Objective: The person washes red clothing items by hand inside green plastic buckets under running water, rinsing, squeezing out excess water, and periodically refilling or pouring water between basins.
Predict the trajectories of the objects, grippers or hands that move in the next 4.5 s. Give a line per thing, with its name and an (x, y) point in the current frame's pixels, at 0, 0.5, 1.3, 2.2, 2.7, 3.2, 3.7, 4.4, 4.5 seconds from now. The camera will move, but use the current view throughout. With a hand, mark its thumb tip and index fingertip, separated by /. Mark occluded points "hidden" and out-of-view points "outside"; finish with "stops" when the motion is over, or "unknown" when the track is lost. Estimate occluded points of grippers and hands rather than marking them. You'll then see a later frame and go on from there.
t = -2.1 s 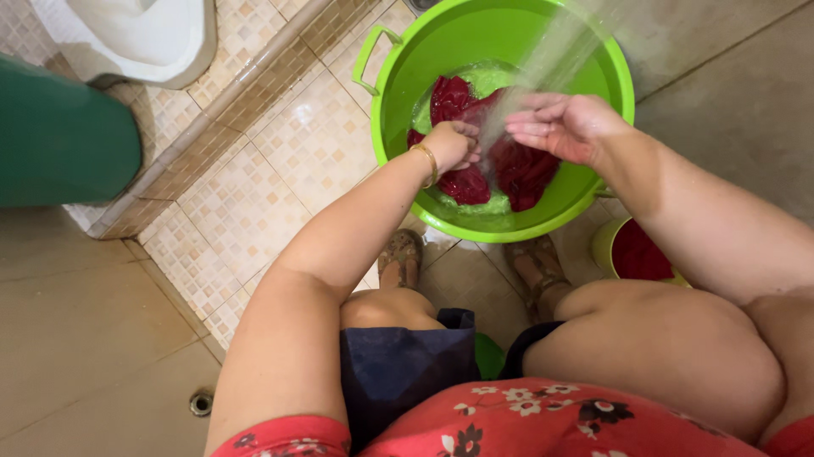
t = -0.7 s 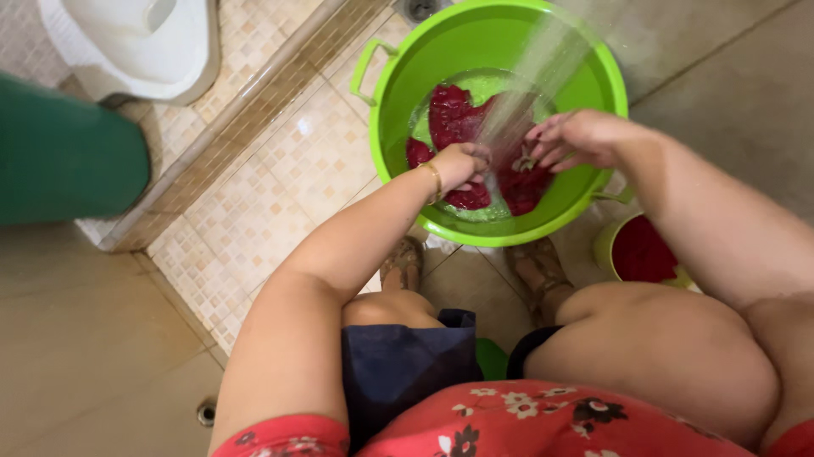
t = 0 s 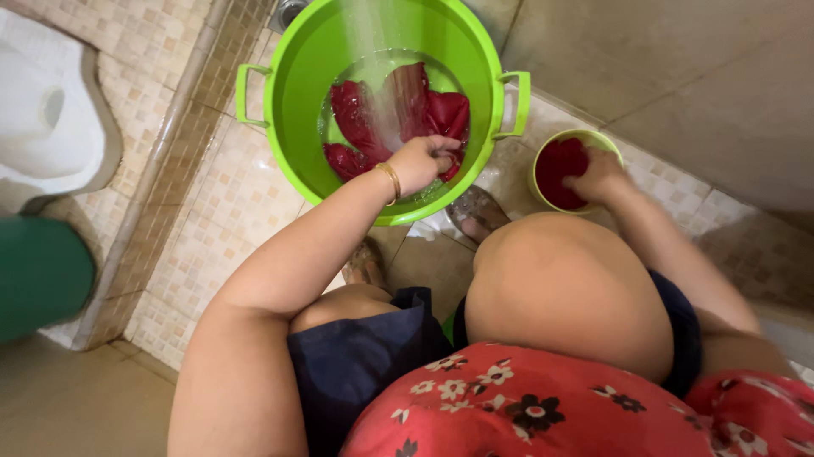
red garment: (561, 171) (553, 165) (601, 81) (277, 148) (243, 188) (246, 195) (319, 134) (407, 116) (411, 125)
left hand: (449, 164)/(457, 148) (438, 175)/(445, 162) (464, 126)/(467, 105) (205, 135)/(208, 104) (200, 164)/(198, 144) (211, 180)/(188, 165) (272, 153)/(261, 136) (385, 151)/(371, 131) (400, 152)/(388, 130)
right hand: (565, 183)/(580, 158) (542, 191)/(578, 148) (655, 102)/(653, 39) (272, 74)/(250, 139) (239, 246)/(225, 221) (226, 237)/(229, 214) (328, 144)/(301, 138) (397, 72)/(400, 82) (393, 99)/(397, 103)

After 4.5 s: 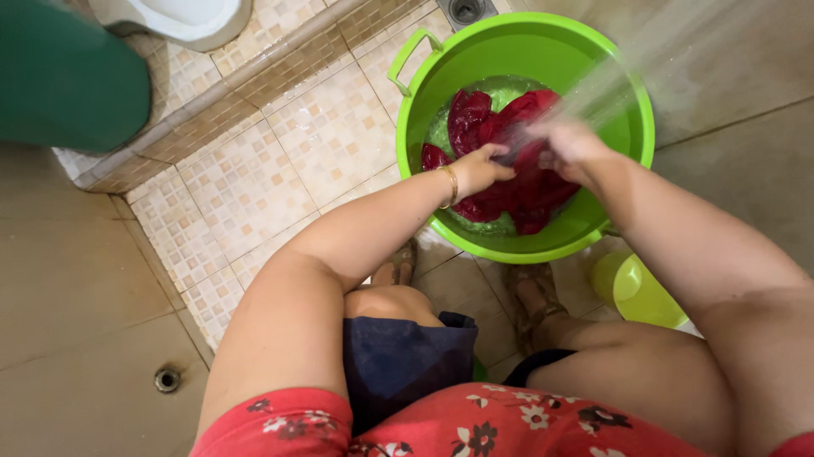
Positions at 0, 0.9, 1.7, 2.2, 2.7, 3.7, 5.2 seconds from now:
red garment: (525, 155) (532, 166) (501, 154) (507, 156) (507, 156) (507, 156) (507, 182)
left hand: (514, 175)/(509, 149) (505, 152)/(497, 123) (472, 182)/(477, 179) (471, 189)/(480, 186) (478, 182)/(488, 178) (494, 166)/(507, 158) (485, 133)/(491, 126)
right hand: (533, 126)/(532, 130) (550, 133)/(526, 117) (536, 161)/(534, 155) (536, 136)/(519, 139) (525, 138)/(512, 144) (667, 190)/(661, 181) (550, 208)/(535, 164)

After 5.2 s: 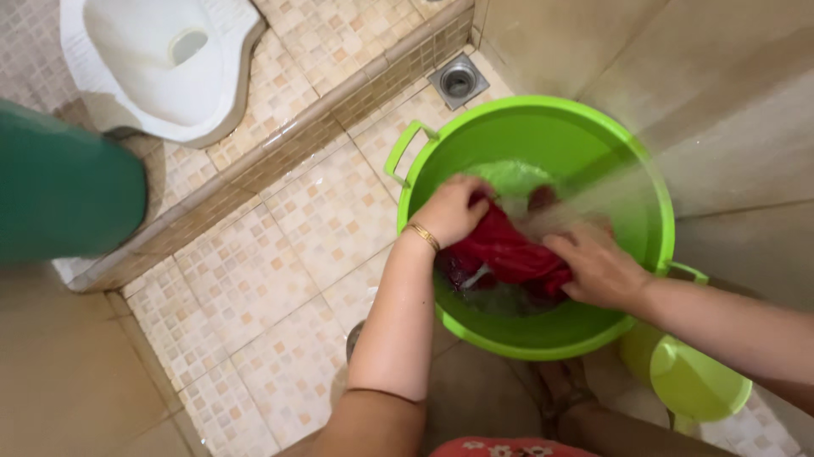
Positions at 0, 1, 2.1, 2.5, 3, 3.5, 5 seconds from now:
red garment: (511, 249) (515, 254) (481, 224) (497, 175) (465, 208) (481, 227) (473, 195)
left hand: (486, 210)/(491, 198) (501, 213)/(531, 206) (462, 218)/(452, 223) (494, 181)/(490, 174) (463, 201)/(438, 187) (461, 205)/(487, 220) (482, 202)/(478, 199)
right hand: (560, 282)/(540, 239) (523, 314)/(528, 303) (511, 268)/(499, 210) (499, 224)/(531, 163) (517, 252)/(511, 211) (504, 251)/(493, 236) (531, 242)/(524, 199)

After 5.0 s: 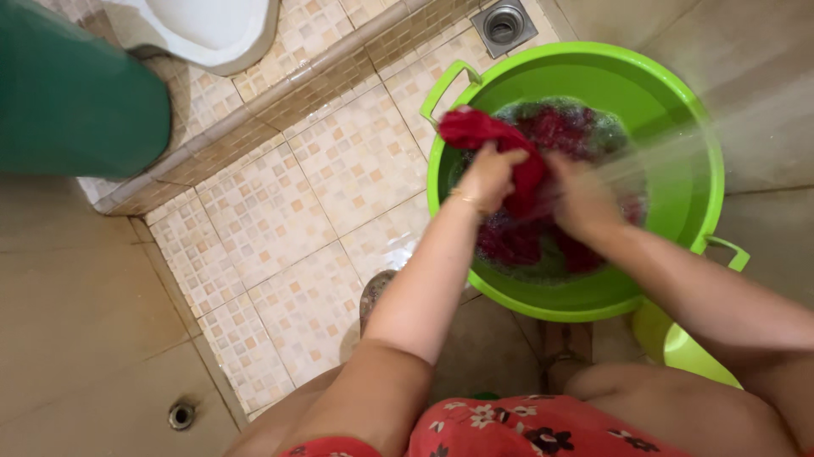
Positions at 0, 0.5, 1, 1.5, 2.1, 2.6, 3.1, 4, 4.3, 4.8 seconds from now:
red garment: (506, 152) (510, 190) (507, 190) (507, 203) (513, 184) (512, 183) (513, 190) (509, 177) (524, 182) (498, 179)
left hand: (516, 158)/(511, 155) (502, 159)/(529, 168) (492, 180)/(475, 188) (510, 160)/(539, 170) (502, 168)/(504, 178) (494, 166)/(511, 163) (495, 165)/(512, 170) (494, 167)/(495, 178) (515, 148)/(533, 150) (488, 157)/(513, 153)
right hand: (563, 203)/(562, 157) (529, 207)/(524, 195) (533, 201)/(534, 191) (508, 249)/(495, 233) (539, 219)/(545, 182) (534, 189)/(535, 171) (553, 207)/(538, 196) (541, 193)/(544, 178) (543, 209)/(530, 186) (495, 159)/(504, 155)

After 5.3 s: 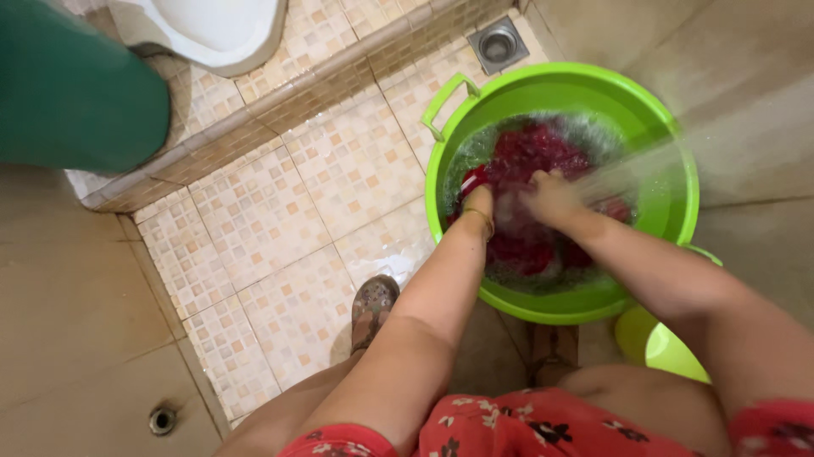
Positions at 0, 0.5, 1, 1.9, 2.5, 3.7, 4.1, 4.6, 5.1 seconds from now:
red garment: (504, 197) (507, 187) (500, 178) (707, 106) (523, 262) (446, 263) (494, 350) (483, 296) (452, 308)
left hand: (494, 178)/(507, 183) (494, 170)/(510, 166) (514, 199)/(455, 179) (529, 124)/(551, 68) (424, 163)/(450, 65) (402, 183)/(400, 144) (434, 214)/(452, 195) (471, 184)/(475, 180) (438, 238)/(439, 236)
right hand: (521, 192)/(533, 181) (511, 225)/(507, 185) (527, 200)/(519, 180) outside (605, 191)/(476, 156) (518, 219)/(442, 200) (578, 248)/(426, 254) (447, 299)/(443, 241) (433, 311)/(437, 274)

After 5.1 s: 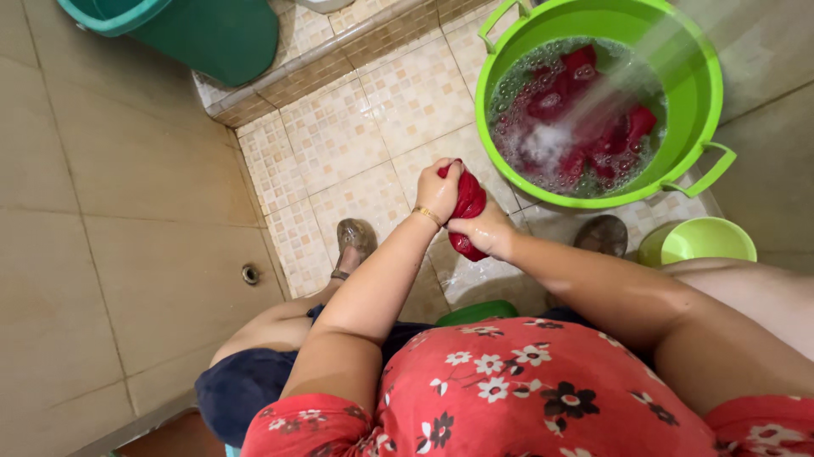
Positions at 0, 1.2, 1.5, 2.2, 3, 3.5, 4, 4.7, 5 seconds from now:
red garment: (466, 207) (433, 167) (449, 169) (607, 131) outside stops
red garment: (582, 118) (582, 118) (582, 118) (582, 118) (633, 81) (646, 66) outside (569, 112) (646, 59)
left hand: (459, 163)/(461, 165) (422, 118)/(451, 102) (444, 115)/(459, 117) (517, 117)/(529, 116) (588, 163)/(586, 147) (560, 130)/(574, 129) (557, 19)/outside (537, 170)/(515, 138) (550, 138)/(542, 115)
right hand: (451, 223)/(457, 196) (489, 171)/(435, 182) (457, 193)/(444, 165) (597, 157)/(575, 151) (713, 231)/(749, 208) (646, 200)/(650, 160) (564, 119)/(578, 93) (568, 146)/(573, 138) (627, 117)/(636, 92)

